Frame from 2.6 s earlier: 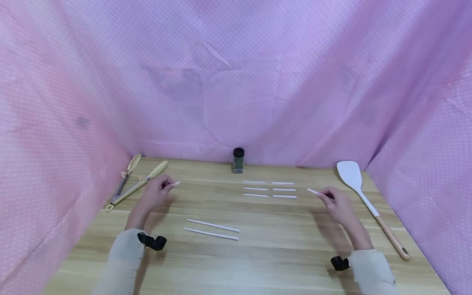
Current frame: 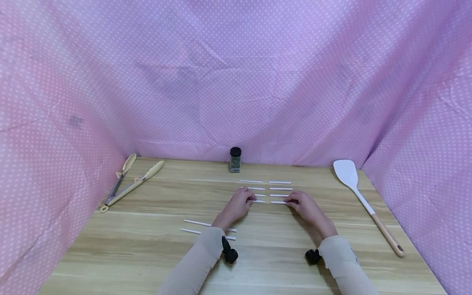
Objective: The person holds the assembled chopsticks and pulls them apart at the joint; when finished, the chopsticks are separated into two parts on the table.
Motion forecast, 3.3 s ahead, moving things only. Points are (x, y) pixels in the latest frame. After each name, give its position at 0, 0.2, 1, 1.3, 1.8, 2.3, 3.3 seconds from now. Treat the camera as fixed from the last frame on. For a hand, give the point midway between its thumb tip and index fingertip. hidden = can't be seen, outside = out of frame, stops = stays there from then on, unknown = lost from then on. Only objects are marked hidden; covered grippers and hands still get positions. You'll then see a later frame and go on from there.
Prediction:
white chopstick tip half: (197, 222) (197, 222) (197, 222) (197, 222) (197, 222) (196, 224) (206, 209)
white chopstick handle half: (229, 229) (229, 229) (229, 229) (229, 229) (229, 229) (222, 230) (235, 211)
left hand: (253, 203) (253, 203) (249, 203) (229, 202) (196, 212) (190, 222) (204, 211)
right hand: (284, 205) (284, 205) (283, 203) (271, 203) (245, 216) (230, 232) (239, 215)

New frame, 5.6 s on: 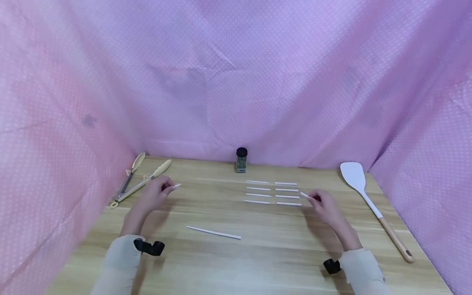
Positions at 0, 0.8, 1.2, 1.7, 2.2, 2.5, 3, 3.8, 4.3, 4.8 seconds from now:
white chopstick tip half: (170, 188) (237, 206) (252, 211) (256, 211) stops
white chopstick handle half: (311, 198) (299, 210) (296, 212) (292, 213) stops
left hand: (173, 190) (236, 208) (253, 214) (257, 213) (259, 212) (260, 213) (259, 213) (240, 211) (206, 221) (198, 232)
right hand: (306, 200) (298, 213) (293, 215) (292, 214) (290, 214) (290, 214) (290, 214) (274, 211) (240, 230) (231, 241)

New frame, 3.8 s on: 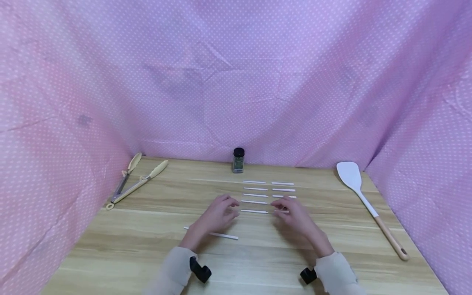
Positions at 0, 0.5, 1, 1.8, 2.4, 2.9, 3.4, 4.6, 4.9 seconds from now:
white chopstick tip half: (196, 230) (196, 230) (200, 232) (208, 222) (226, 212) (229, 209) (230, 207) (230, 206) (167, 193)
white chopstick handle half: (224, 236) (224, 236) (226, 238) (235, 226) (252, 213) (254, 211) (257, 210) (258, 209) (321, 195)
left hand: (237, 211) (203, 222) (195, 233) (202, 223) (226, 215) (234, 214) (234, 211) (230, 208) (170, 197)
right hand: (271, 211) (237, 230) (228, 242) (239, 228) (249, 215) (246, 215) (250, 213) (256, 210) (321, 198)

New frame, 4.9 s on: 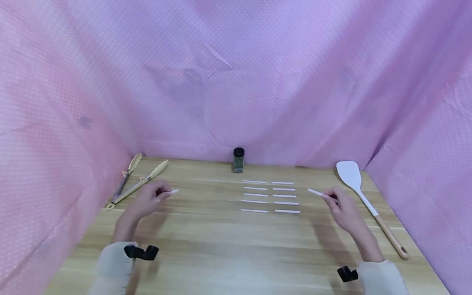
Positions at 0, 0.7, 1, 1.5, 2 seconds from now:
white chopstick tip half: (167, 193) (228, 214) (247, 220) (253, 220) (254, 221)
white chopstick handle half: (320, 194) (298, 216) (290, 222) stops
left hand: (170, 197) (232, 217) (251, 223) (256, 223) (257, 223)
right hand: (320, 198) (298, 219) (289, 226) stops

